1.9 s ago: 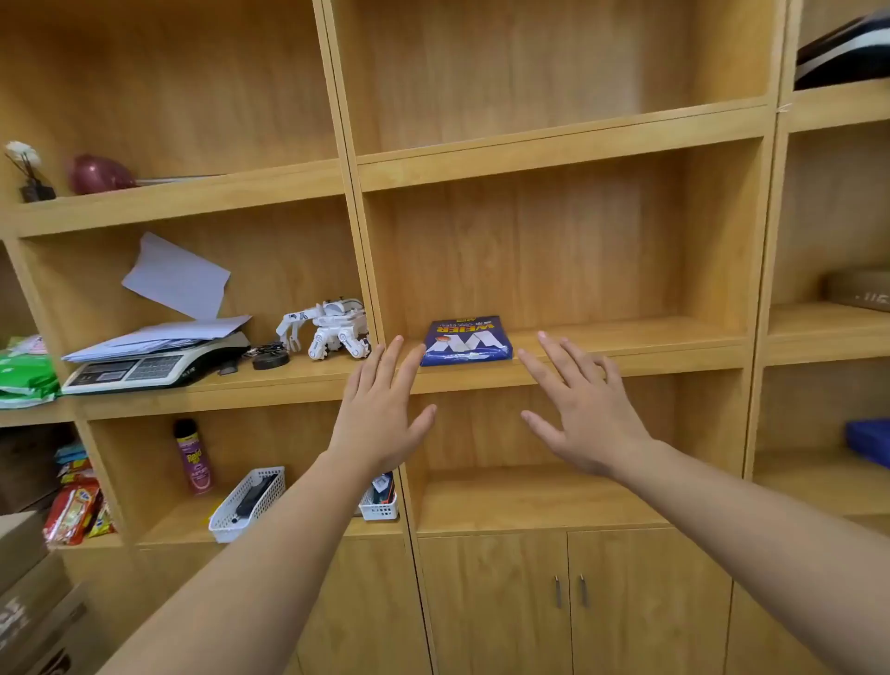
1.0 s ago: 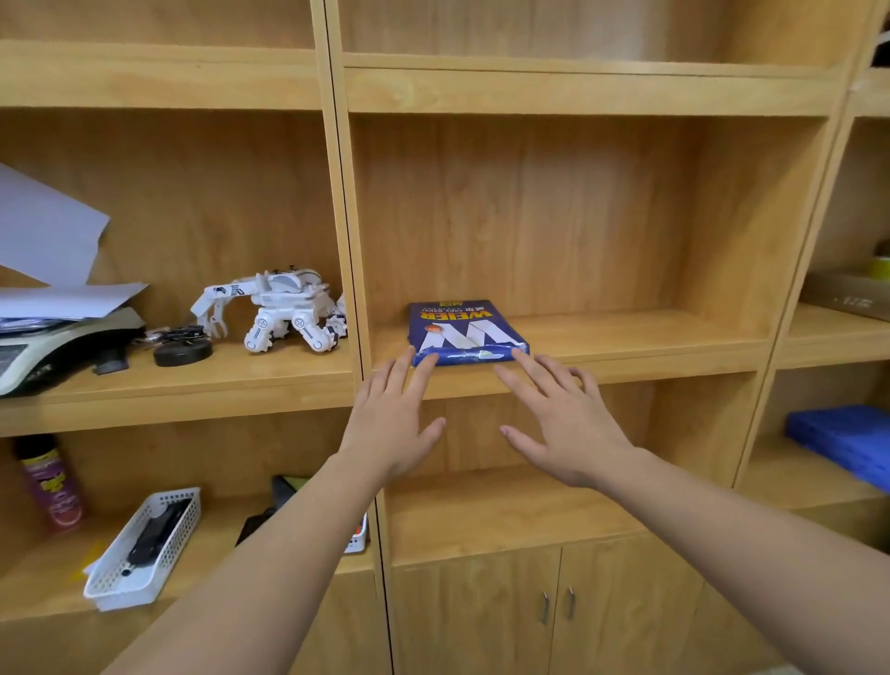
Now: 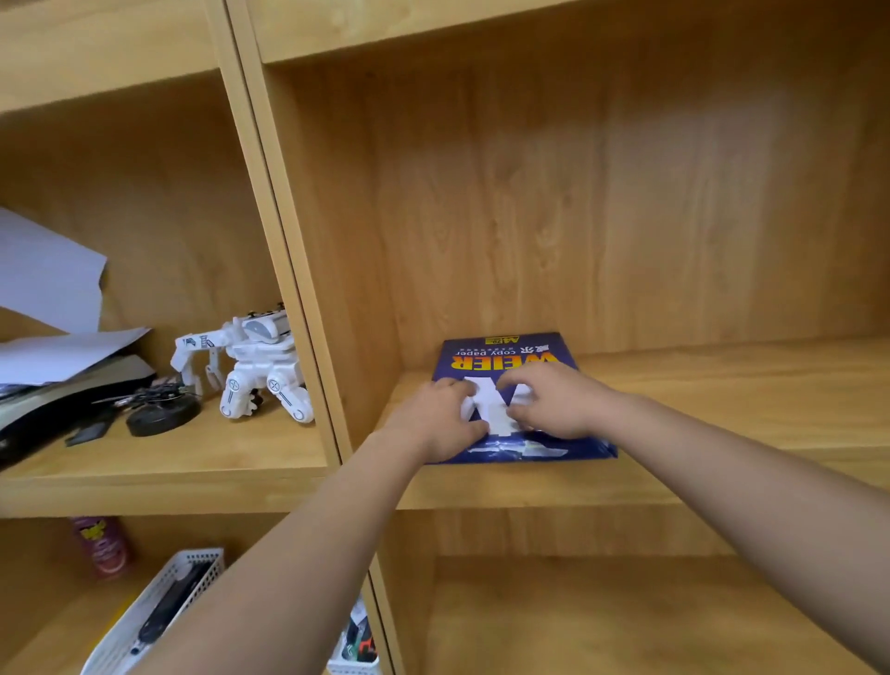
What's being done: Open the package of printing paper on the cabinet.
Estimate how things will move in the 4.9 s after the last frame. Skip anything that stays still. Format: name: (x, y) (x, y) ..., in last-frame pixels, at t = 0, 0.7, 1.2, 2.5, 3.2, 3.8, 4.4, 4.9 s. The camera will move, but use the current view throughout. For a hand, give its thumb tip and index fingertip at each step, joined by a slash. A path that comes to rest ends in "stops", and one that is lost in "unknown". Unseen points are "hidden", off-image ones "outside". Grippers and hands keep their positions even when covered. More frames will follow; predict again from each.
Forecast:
left hand: (487, 422)/(473, 383) (483, 420)/(476, 403) (483, 421)/(475, 407) (487, 425)/(479, 411) (487, 422)/(479, 407) (486, 423)/(479, 413) stops
right hand: (512, 406)/(500, 392) (499, 411)/(490, 410) (507, 409)/(495, 411) (505, 401)/(499, 412) (519, 409)/(510, 419) (528, 418)/(535, 434) (536, 412)/(513, 390) (508, 412)/(513, 419)

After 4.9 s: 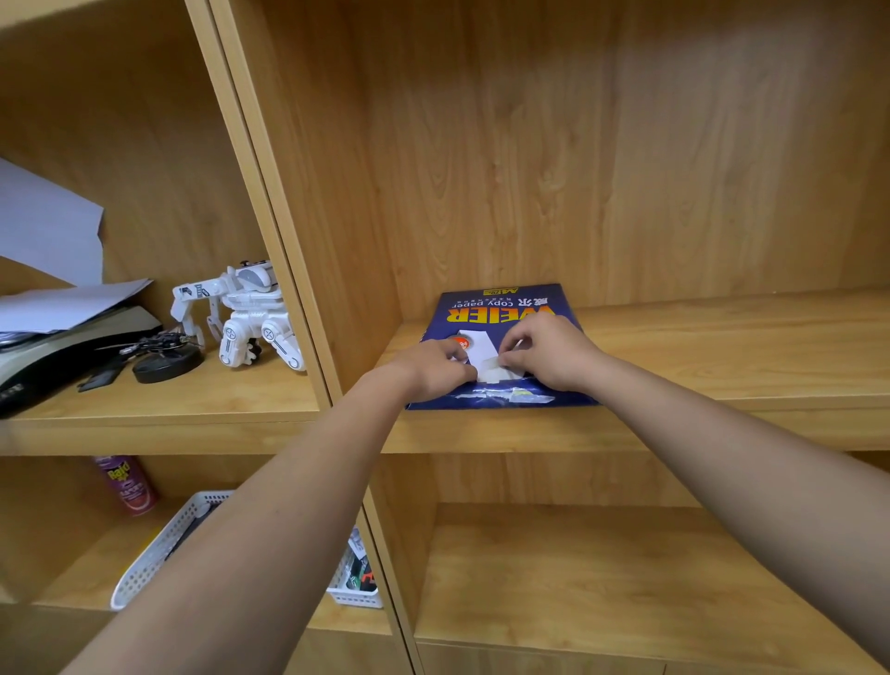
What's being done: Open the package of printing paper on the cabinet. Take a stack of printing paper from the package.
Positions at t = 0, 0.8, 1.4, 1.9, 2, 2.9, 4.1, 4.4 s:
left hand: (475, 372)/(469, 366) (479, 373)/(472, 368) (476, 373)/(468, 363) (474, 371)/(468, 363) (474, 370)/(468, 364) (473, 368)/(469, 361) (485, 522)/(494, 439) (497, 518)/(497, 431)
right hand: (497, 359)/(501, 367) (507, 365)/(505, 376) (526, 382)/(525, 399) (534, 399)/(531, 406) (536, 402)/(535, 407) (517, 581)/(521, 496) (564, 513)/(544, 453) (564, 518)/(547, 447)

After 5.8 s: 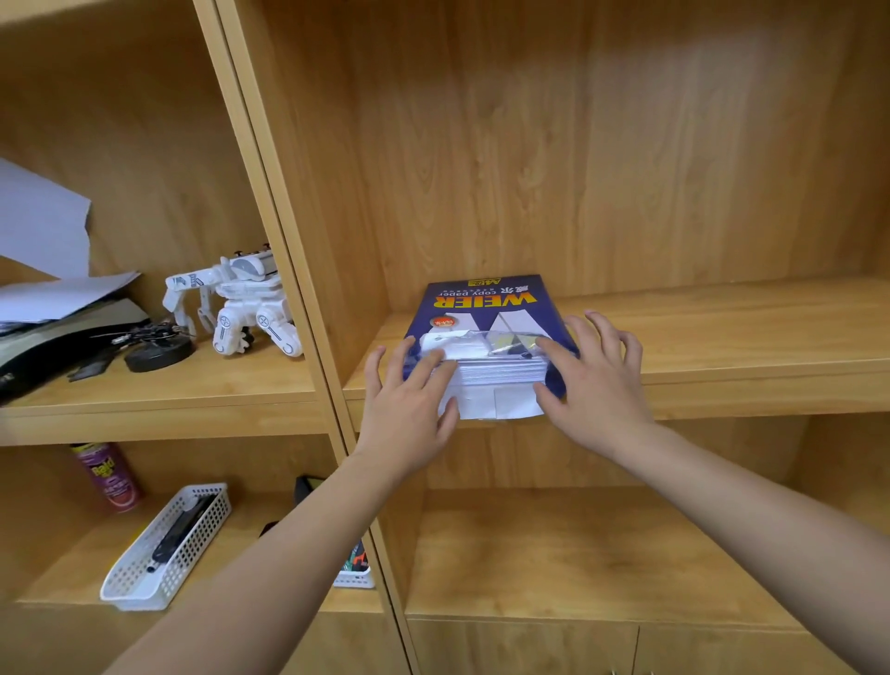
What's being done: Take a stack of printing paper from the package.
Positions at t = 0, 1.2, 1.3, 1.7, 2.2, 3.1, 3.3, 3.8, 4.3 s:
left hand: (445, 399)/(440, 371) (393, 396)/(430, 373) (398, 397)/(437, 361) (431, 374)/(449, 352) (423, 368)/(444, 353) (468, 369)/(466, 361) (468, 368)/(466, 364) (470, 365)/(468, 363) (466, 357)/(467, 361)
right hand: (544, 388)/(549, 352) (573, 394)/(560, 368) (568, 390)/(553, 361) (531, 365)/(524, 355) (525, 379)/(513, 366) (509, 362)/(509, 359) (504, 361)/(508, 356) (509, 352)/(510, 356) (512, 341)/(514, 356)

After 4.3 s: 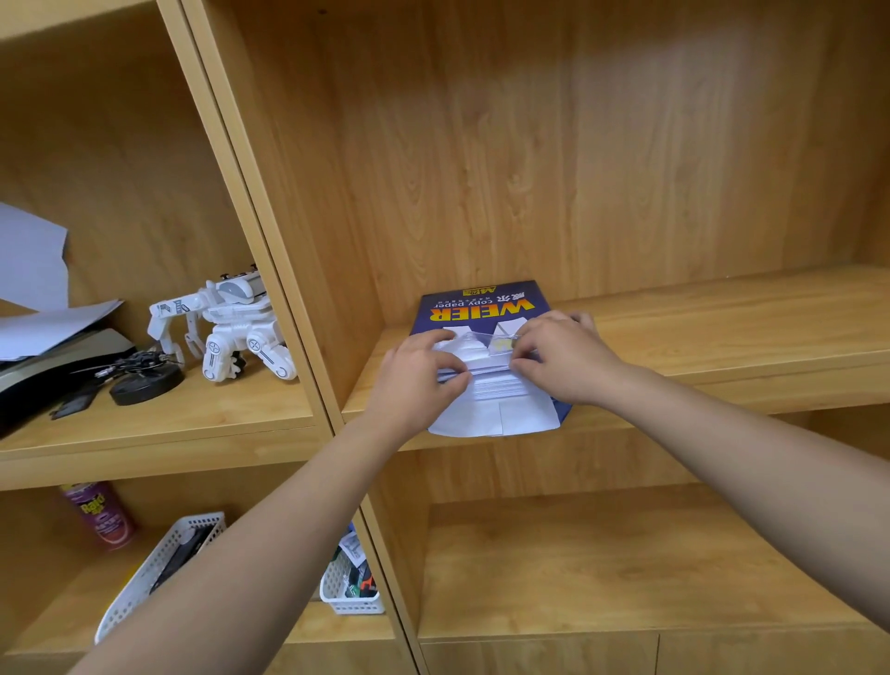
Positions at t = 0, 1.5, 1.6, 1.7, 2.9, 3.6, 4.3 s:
stack of white printing paper: hidden (491, 376) (492, 377) (493, 378) (471, 416) (503, 462) (517, 515)
left hand: (469, 371)/(469, 375) (470, 380)/(461, 389) (467, 378)/(460, 388) (467, 378)/(460, 384) (441, 464)/(444, 461) (454, 537)/(441, 517) (439, 619)/(448, 593)
right hand: (515, 352)/(517, 367) (515, 369)/(508, 373) (515, 370)/(509, 373) (515, 372)/(509, 376) (531, 446)/(529, 457) (612, 464)/(619, 429) (613, 546)/(611, 503)

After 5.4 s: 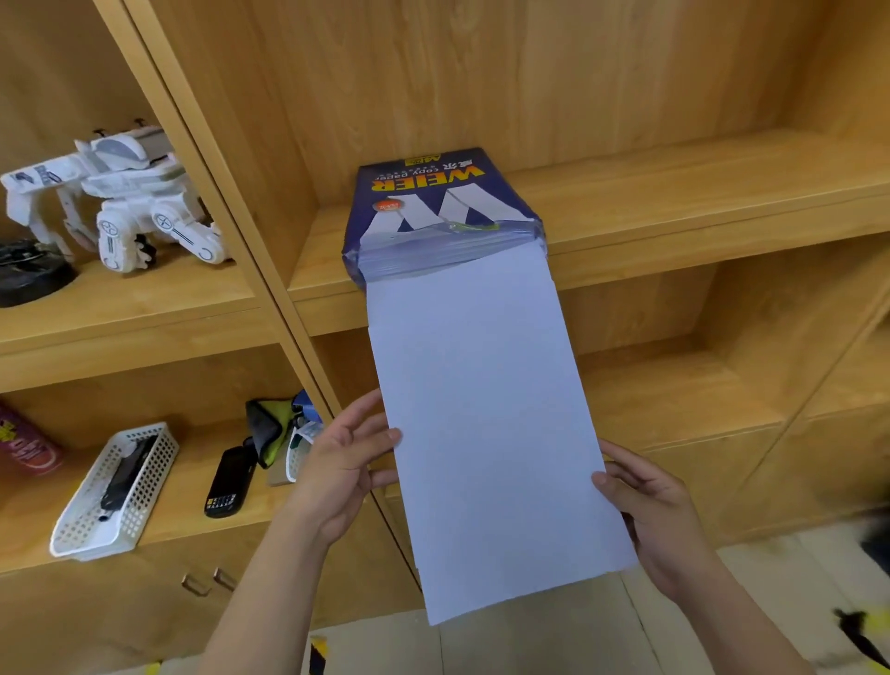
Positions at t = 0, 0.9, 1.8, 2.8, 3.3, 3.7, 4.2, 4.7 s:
stack of white printing paper: (489, 425) (507, 452) (681, 162) (715, 27) (713, 36) (702, 54) (689, 65) (710, 64)
left hand: (402, 433)/(397, 390) (396, 461)/(386, 382) (559, 152)/(571, 64) (614, 35)/outside (622, 33)/outside (616, 46)/outside (589, 110)/(596, 73) (592, 98)/(596, 29)
right hand: (595, 477)/(585, 441) (650, 577)/(645, 537) (819, 213)/(797, 193) (801, 80)/(810, 48) (797, 70)/(784, 38) (796, 68)/(786, 26) (783, 107)/(783, 80) (835, 118)/(842, 87)

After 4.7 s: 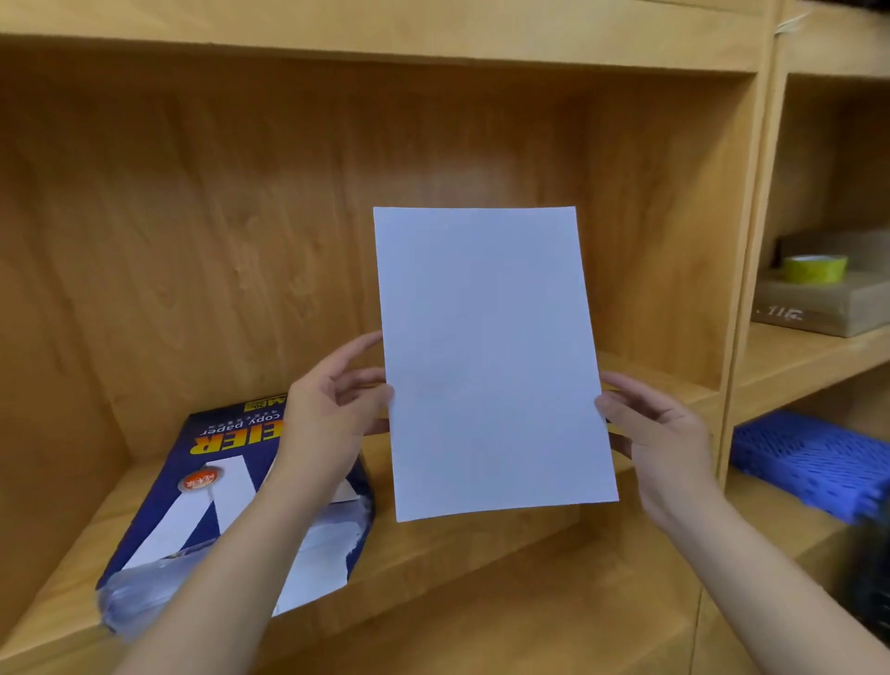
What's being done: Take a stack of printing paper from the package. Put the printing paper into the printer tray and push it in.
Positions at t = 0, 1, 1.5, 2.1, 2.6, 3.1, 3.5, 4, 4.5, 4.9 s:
stack of white printing paper: (491, 359) outside hidden hidden hidden hidden hidden hidden hidden hidden
left hand: (393, 390)/(387, 334) outside outside unknown

